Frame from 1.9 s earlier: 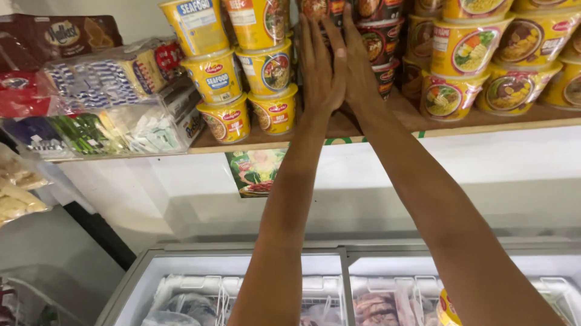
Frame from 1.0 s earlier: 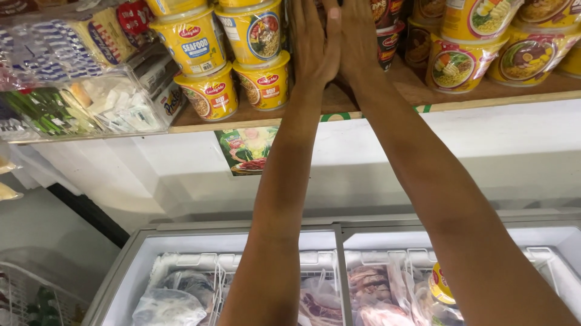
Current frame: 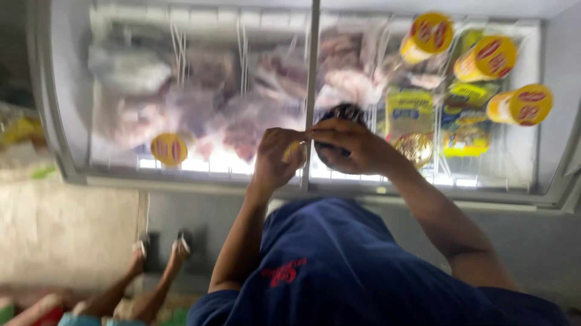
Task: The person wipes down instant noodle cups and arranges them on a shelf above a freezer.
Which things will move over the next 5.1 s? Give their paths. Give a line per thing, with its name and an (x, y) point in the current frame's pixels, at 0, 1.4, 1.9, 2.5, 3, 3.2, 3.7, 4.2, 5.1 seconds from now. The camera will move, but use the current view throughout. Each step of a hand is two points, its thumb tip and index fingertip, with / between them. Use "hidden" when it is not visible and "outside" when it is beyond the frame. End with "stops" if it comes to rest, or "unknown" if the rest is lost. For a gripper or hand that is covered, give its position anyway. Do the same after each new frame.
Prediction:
yellow instant noodle cup: (294, 152) (291, 160) (275, 160) (256, 156) (266, 161) (260, 160) (254, 167) (296, 190) (356, 239)
dark blue patterned cloth: (340, 131) (351, 141) (351, 147) (337, 147) (361, 133) (340, 106) (289, 175) (328, 211) (377, 248)
left hand: (305, 154)/(305, 145) (296, 179)/(277, 142) (281, 187)/(259, 139) (236, 177)/(240, 140) (259, 172)/(260, 139) (256, 172)/(257, 129) (273, 193)/(255, 135) (312, 217)/(290, 156) (369, 247)/(350, 210)
right hand: (323, 159)/(308, 141) (331, 158)/(332, 130) (326, 155)/(345, 128) (370, 132)/(356, 121) (393, 119)/(372, 85) (345, 116)/(374, 90) (277, 184)/(283, 166) (317, 210)/(314, 192) (362, 260)/(358, 237)

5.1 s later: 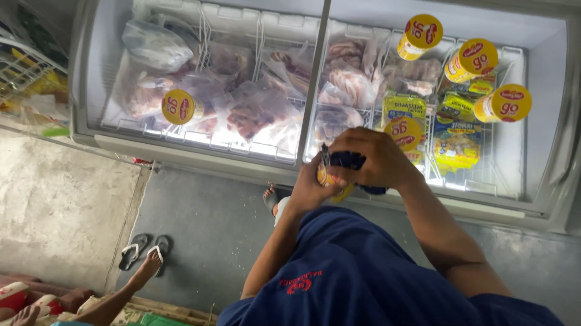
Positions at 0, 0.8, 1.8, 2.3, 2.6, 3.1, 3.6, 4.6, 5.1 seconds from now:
yellow instant noodle cup: (334, 179) (290, 139) (267, 132) (266, 137) (258, 134) (266, 127) (267, 138) (262, 125) (262, 119)
dark blue patterned cloth: (350, 166) (307, 128) (263, 93) (253, 89) (259, 99) (279, 105) (267, 103) (274, 108) (278, 100)
left hand: (345, 183)/(333, 157) (301, 159)/(301, 122) (268, 133)/(272, 117) (265, 133)/(276, 122) (254, 128)/(269, 116) (261, 130)/(274, 112) (265, 138)/(280, 126) (265, 128)/(272, 107) (261, 132)/(266, 99)
right hand: (335, 174)/(333, 153) (291, 117)/(296, 109) (253, 128)/(255, 85) (246, 128)/(243, 83) (250, 132)/(251, 97) (266, 143)/(271, 100) (255, 146)/(256, 93) (265, 139)/(266, 109) (263, 145)/(269, 93)

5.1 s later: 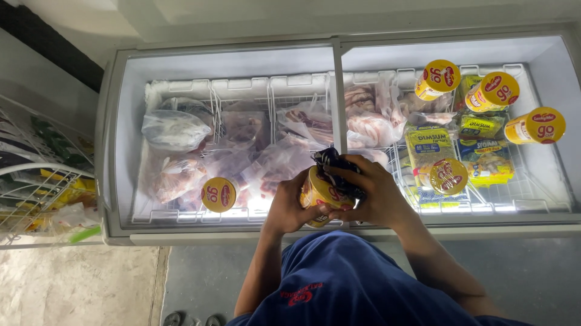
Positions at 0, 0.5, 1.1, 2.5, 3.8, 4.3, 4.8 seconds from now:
yellow instant noodle cup: (324, 193) (321, 197) (327, 191) (319, 197) (324, 219) (306, 192) (317, 194)
dark blue patterned cloth: (340, 173) (340, 195) (344, 165) (326, 176) (326, 187) (325, 173) (329, 176)
left hand: (330, 209)/(320, 169) (327, 210)/(329, 177) (325, 218)/(319, 169) (329, 194)/(321, 179) (316, 204)/(326, 196) (299, 195)/(307, 176) (321, 194)/(319, 181)
right hand: (333, 219)/(329, 167) (334, 225)/(331, 202) (329, 223)/(344, 162) (326, 196)/(322, 174) (336, 219)/(323, 199) (319, 205)/(320, 168) (323, 207)/(324, 169)

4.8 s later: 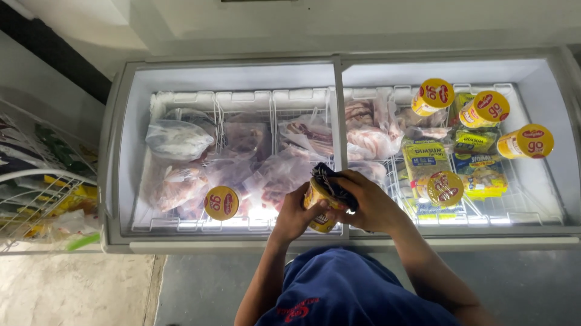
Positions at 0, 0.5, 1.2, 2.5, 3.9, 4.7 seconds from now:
yellow instant noodle cup: (322, 204) (344, 218) (369, 221) (410, 178) (416, 205) (400, 192)
dark blue patterned cloth: (334, 186) (359, 197) (382, 191) (386, 221) (385, 235) (381, 223)
left hand: (326, 203)/(324, 191) (351, 213)/(350, 199) (361, 200)/(363, 198) (427, 207)/(388, 160) (424, 225)/(405, 174) (428, 207)/(383, 171)
right hand: (329, 216)/(330, 179) (357, 224)/(349, 193) (386, 218)/(372, 188) (402, 189)/(386, 170) (407, 186)/(386, 186) (405, 177)/(382, 175)

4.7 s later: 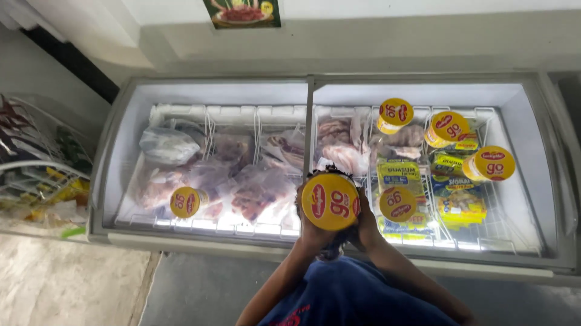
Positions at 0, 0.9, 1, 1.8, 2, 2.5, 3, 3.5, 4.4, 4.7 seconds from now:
yellow instant noodle cup: (330, 202) (350, 208) (352, 214) (356, 208) (351, 203) (336, 195) (343, 200) (341, 198) (339, 196) (347, 202)
dark blue patterned cloth: (334, 237) (338, 241) (338, 249) (343, 249) (348, 244) (344, 239) (340, 239) (341, 230) (345, 232) (317, 190)
left hand: (356, 219)/(314, 179) (357, 222)/(332, 183) (359, 226)/(336, 187) (360, 217)/(339, 182) (359, 216)/(334, 179) (354, 214)/(316, 174) (355, 223)/(322, 180) (354, 213)/(320, 177) (353, 217)/(320, 179) (356, 224)/(327, 180)
right hand: (362, 193)/(342, 190) (357, 196)/(347, 187) (359, 189)/(345, 185) (352, 191)/(340, 186) (354, 198)/(345, 192) (352, 204)/(350, 199) (374, 189)/(355, 185) (335, 211)/(333, 193) (335, 219)/(333, 198) (332, 217)/(334, 193)

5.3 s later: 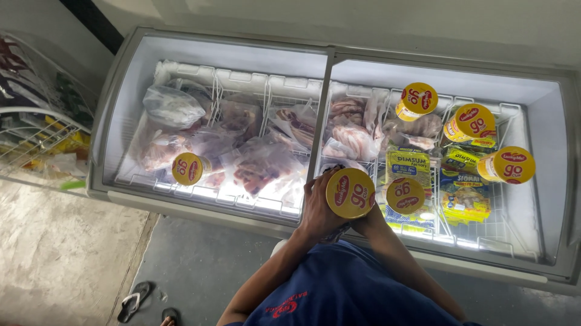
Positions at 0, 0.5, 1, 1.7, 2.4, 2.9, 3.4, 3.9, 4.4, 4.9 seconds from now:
yellow instant noodle cup: (350, 194) (345, 212) (306, 176) (290, 129) (311, 156) (347, 201) (345, 237) (319, 216) (310, 153) (324, 155)
dark blue patterned cloth: (333, 231) (329, 247) (332, 191) (305, 119) (353, 142) (384, 195) (377, 227) (337, 204) (318, 123) (336, 201)
left hand: (359, 215)/(337, 172) (358, 221)/(331, 185) (329, 194)/(309, 165) (275, 140)/(290, 133) (331, 180)/(327, 160) (361, 194)/(348, 180) (345, 227)/(350, 201) (320, 199)/(327, 178) (332, 173)/(312, 130) (338, 168)/(303, 126)
right hand: (339, 210)/(336, 191) (350, 175)/(334, 172) (342, 186)/(335, 172) (282, 145)/(298, 129) (323, 188)/(325, 156) (365, 191)/(348, 183) (356, 224)/(354, 216) (304, 203)/(289, 181) (300, 94)/(298, 81) (344, 136)/(323, 126)

